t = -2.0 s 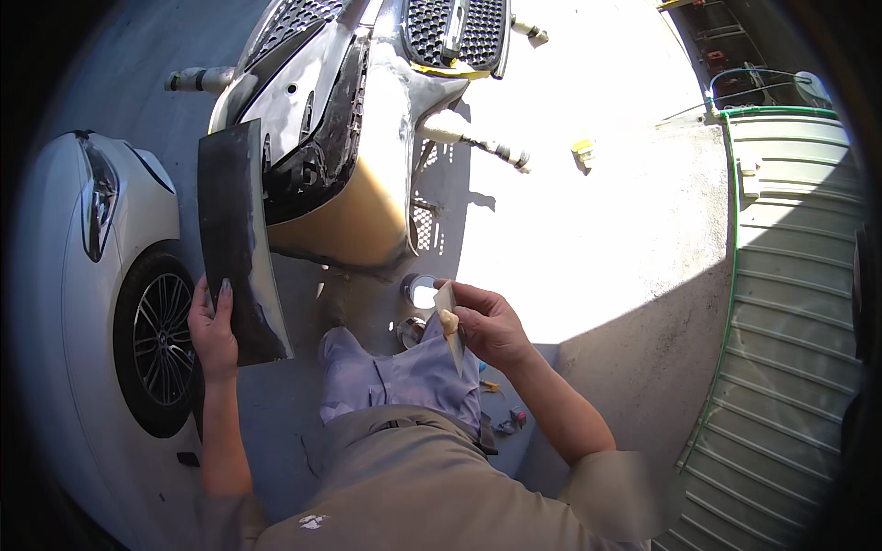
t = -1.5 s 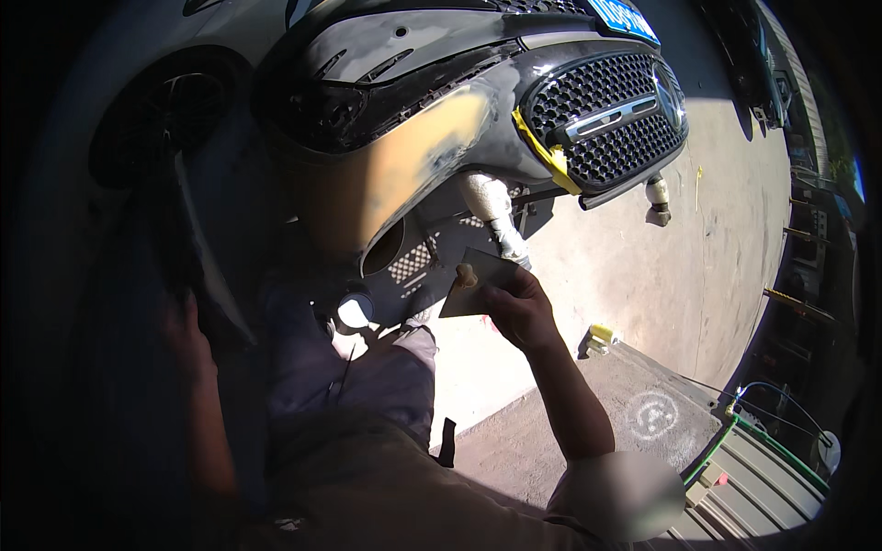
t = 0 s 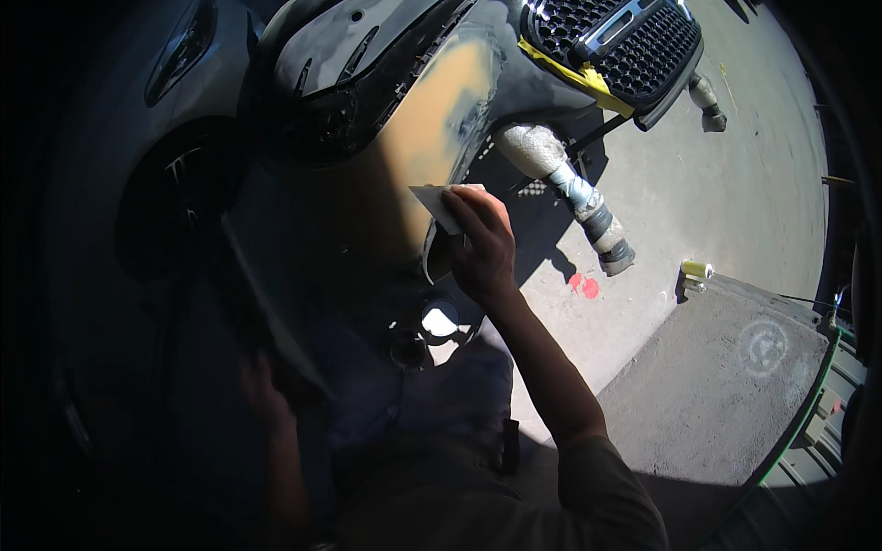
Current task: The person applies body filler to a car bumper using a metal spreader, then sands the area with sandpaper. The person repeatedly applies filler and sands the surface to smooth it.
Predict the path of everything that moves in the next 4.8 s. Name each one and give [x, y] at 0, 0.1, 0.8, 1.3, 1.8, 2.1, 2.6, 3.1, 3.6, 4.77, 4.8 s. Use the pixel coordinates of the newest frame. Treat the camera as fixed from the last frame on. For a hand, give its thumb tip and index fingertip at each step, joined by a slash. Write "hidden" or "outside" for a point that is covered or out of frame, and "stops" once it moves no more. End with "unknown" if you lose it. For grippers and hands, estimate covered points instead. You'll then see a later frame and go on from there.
long flexible metal spreader blade: [265, 314] [252, 285] [242, 305] [249, 297] [254, 288] [249, 288] [266, 213] [398, 244] [403, 210] [387, 211] [392, 203]
small metal filler spreader: [445, 205] [428, 196] [396, 205] [386, 215] [403, 210] [408, 200] [453, 283] hidden hidden hidden hidden
left hand: [256, 356]/[252, 340] [236, 327]/[231, 314] [228, 334]/[230, 327] [236, 326]/[234, 315] [237, 322]/[245, 312] [233, 321]/[239, 310] [233, 291]/[223, 273] [306, 245]/[340, 234] [325, 189]/[387, 204] [323, 200]/[375, 202] [323, 190]/[377, 194]
right hand: [449, 227]/[446, 193] [424, 216]/[430, 183] [385, 218]/[393, 190] [377, 230]/[388, 199] [390, 221]/[406, 193] [392, 220]/[409, 193] [464, 300]/[465, 281] [443, 303]/[444, 263] [453, 246]/[422, 205] [428, 254]/[401, 213] [437, 246]/[408, 203]

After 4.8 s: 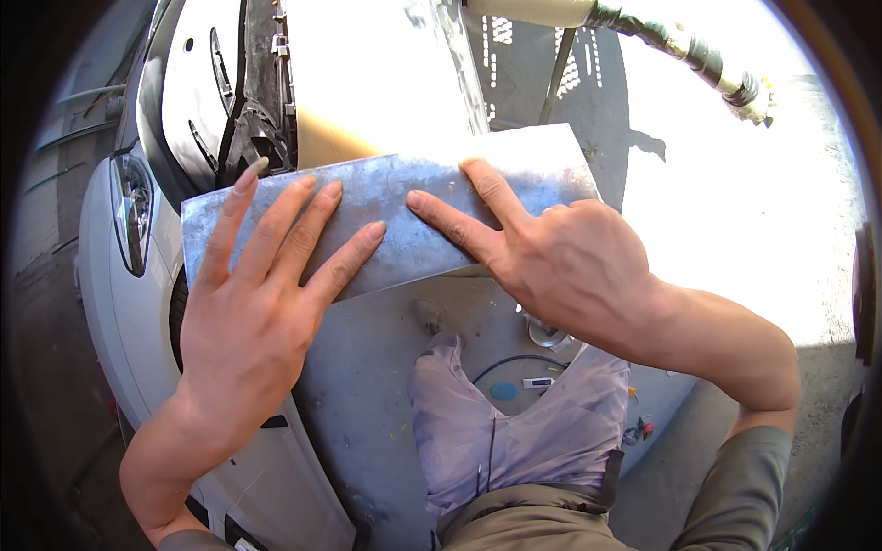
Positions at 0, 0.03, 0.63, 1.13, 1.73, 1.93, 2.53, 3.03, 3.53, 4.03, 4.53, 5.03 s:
long flexible metal spreader blade: [393, 214] [388, 198] [480, 319] [610, 351] [614, 339] [587, 325] [560, 268] [534, 277] stops
small metal filler spreader: hidden hidden [609, 362] [673, 314] [687, 418] [691, 361] [642, 310] [395, 133] [384, 90] [373, 54] [398, 113] [355, 49]
left hand: [298, 262]/[371, 212] [283, 252]/[362, 199] [364, 390]/[409, 326] [530, 424]/[547, 337] [555, 386]/[571, 331] [555, 353]/[556, 322] [531, 304]/[515, 286] [397, 264]/[393, 242] [355, 146]/[361, 111] [322, 113]/[349, 68] [364, 144]/[379, 112] [315, 91]/[338, 51]
right hand: [505, 231]/[423, 199] [508, 213]/[421, 179] [597, 299]/[533, 268] [690, 307]/[691, 275] [701, 407]/[705, 369] [705, 351]/[701, 320] [643, 319]/[637, 289] [440, 160]/[401, 119] [434, 130]/[403, 91] [438, 90]/[391, 45] [437, 144]/[404, 79] [401, 85]/[372, 38]

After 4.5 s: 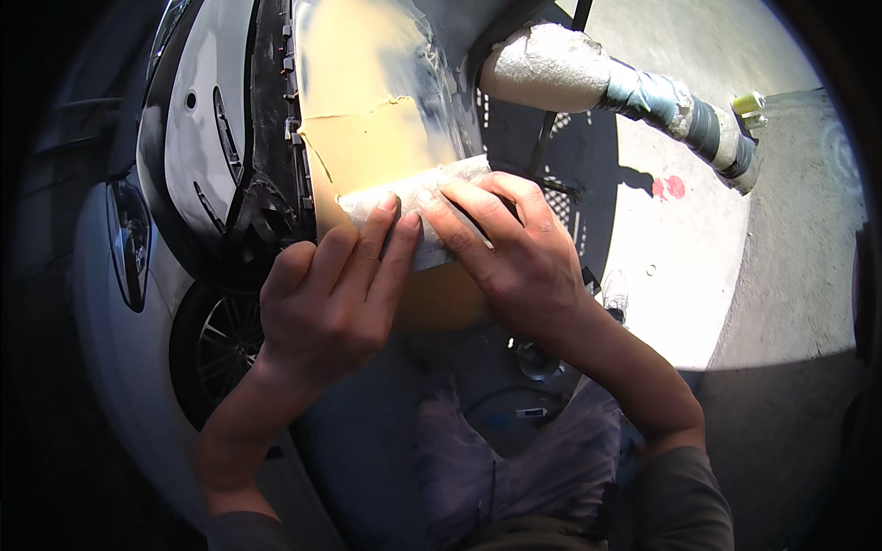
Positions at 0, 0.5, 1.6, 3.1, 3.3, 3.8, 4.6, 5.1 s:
small metal filler spreader: [416, 209] [372, 135] [355, 111] [400, 211] [366, 98] [374, 137] [443, 299] [384, 162]
left hand: [385, 242]/[398, 207] [334, 181]/[355, 136] [302, 136]/[332, 94] [343, 241]/[365, 200] [303, 119]/[337, 84] [308, 144]/[347, 114] [408, 320]/[421, 300] [318, 194]/[346, 155]
right hand: [451, 237]/[423, 177] [416, 173]/[388, 122] [407, 146]/[376, 98] [474, 236]/[433, 189] [417, 146]/[393, 135] [419, 170]/[411, 168] [482, 312]/[461, 287] [446, 205]/[423, 172]

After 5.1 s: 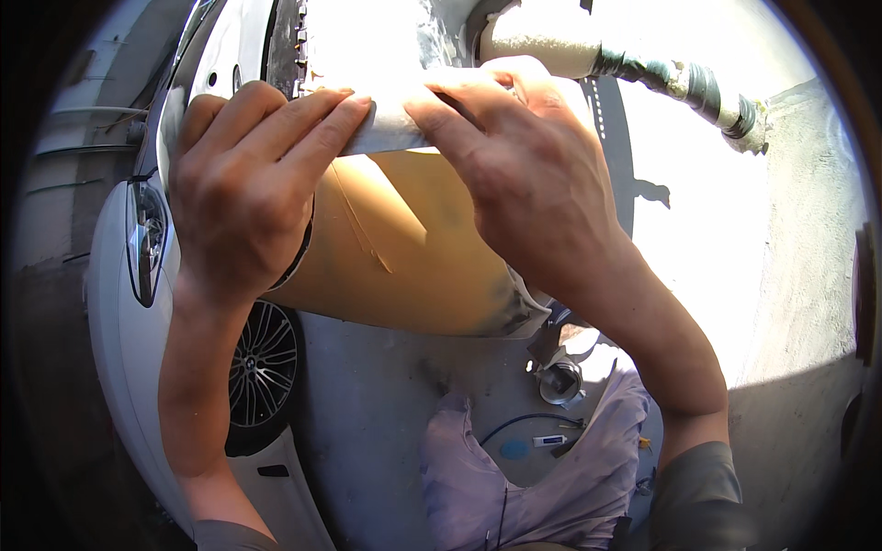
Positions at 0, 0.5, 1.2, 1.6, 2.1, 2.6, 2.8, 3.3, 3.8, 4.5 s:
small metal filler spreader: [389, 116] [368, 72] [415, 240] [447, 301] [359, 49] [370, 95] [388, 153] [434, 271] [454, 317] [660, 354]
left hand: [323, 145]/[352, 107] [305, 81]/[331, 55] [357, 252]/[371, 227] [398, 322]/[413, 302] [302, 61]/[331, 43] [309, 100]/[344, 76] [328, 158]/[364, 130] [384, 289]/[404, 261] [402, 341]/[421, 313] [565, 435]/[576, 417]
right hand: [453, 162]/[428, 129] [422, 108]/[421, 118] [470, 250]/[435, 217] [484, 318]/[465, 290] [413, 99]/[418, 97] [425, 123]/[427, 132] [447, 172]/[441, 167] [480, 281]/[455, 249] [493, 328]/[473, 292] [662, 375]/[657, 356]

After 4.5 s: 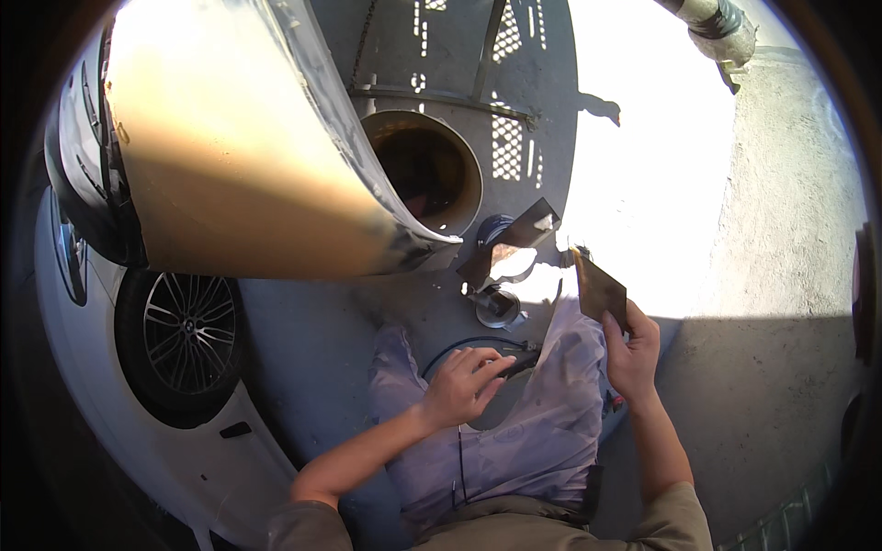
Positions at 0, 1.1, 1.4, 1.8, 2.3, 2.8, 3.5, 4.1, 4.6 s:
small metal filler spreader: [599, 289] [583, 314] [595, 307] [368, 455] [247, 546] [251, 549] [218, 104] [92, 105] hidden
medium steel scraper with filler: hidden hidden hidden [419, 400] [244, 502] [172, 480] [63, 275] [80, 262] [69, 265]
left hand: [494, 375]/[504, 356] [499, 302]/[496, 288] [503, 318]/[498, 314] [407, 365]/[429, 351] [225, 504]/[238, 491] [151, 481]/[171, 458] [46, 294]/[69, 265] [60, 267]/[86, 254] [52, 274]/[81, 257]
right hand: [603, 315]/[596, 293] [591, 322]/[584, 311] [602, 321]/[594, 302] [413, 475]/[362, 476] outside outside/[256, 500] [222, 174]/[203, 94] [195, 118]/[188, 116] unknown

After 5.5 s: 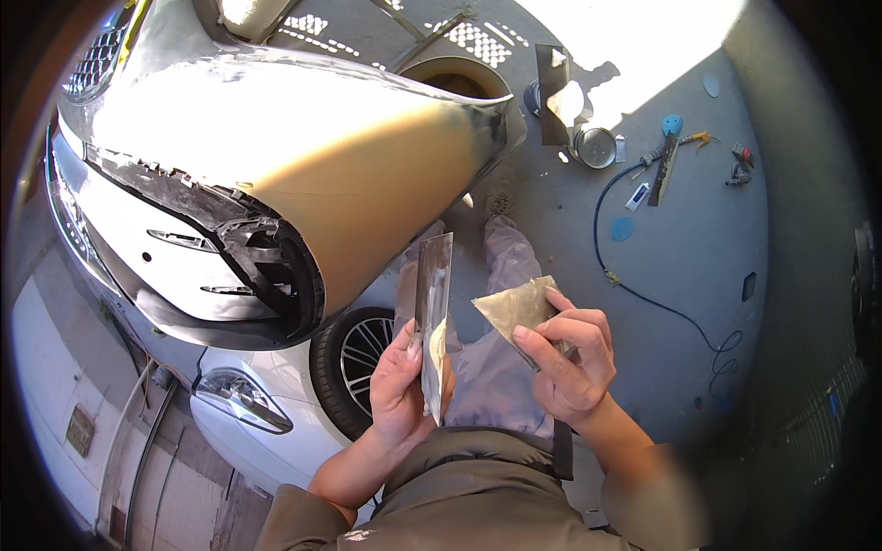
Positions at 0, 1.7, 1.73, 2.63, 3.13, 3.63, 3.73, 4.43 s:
small metal filler spreader: [521, 314] [396, 364] [405, 346] [380, 360] [395, 184] [347, 308] [360, 276] [334, 213]
medium steel scraper with filler: [430, 324] [351, 356] [345, 355] [343, 343] [330, 373] [275, 361] [278, 361] [309, 362]
left hand: [414, 350]/[443, 320] [320, 373]/[345, 350] [316, 374]/[341, 350] [330, 368]/[339, 341] [318, 385]/[334, 369] [265, 383]/[277, 344] [266, 381]/[275, 346] [292, 380]/[305, 355]
right hand: [515, 358]/[503, 345] [384, 408]/[358, 404] [391, 393]/[368, 385] [375, 402]/[348, 410] [410, 214]/[387, 176] [370, 338]/[331, 319] [388, 297]/[351, 275] [367, 242]/[317, 217]

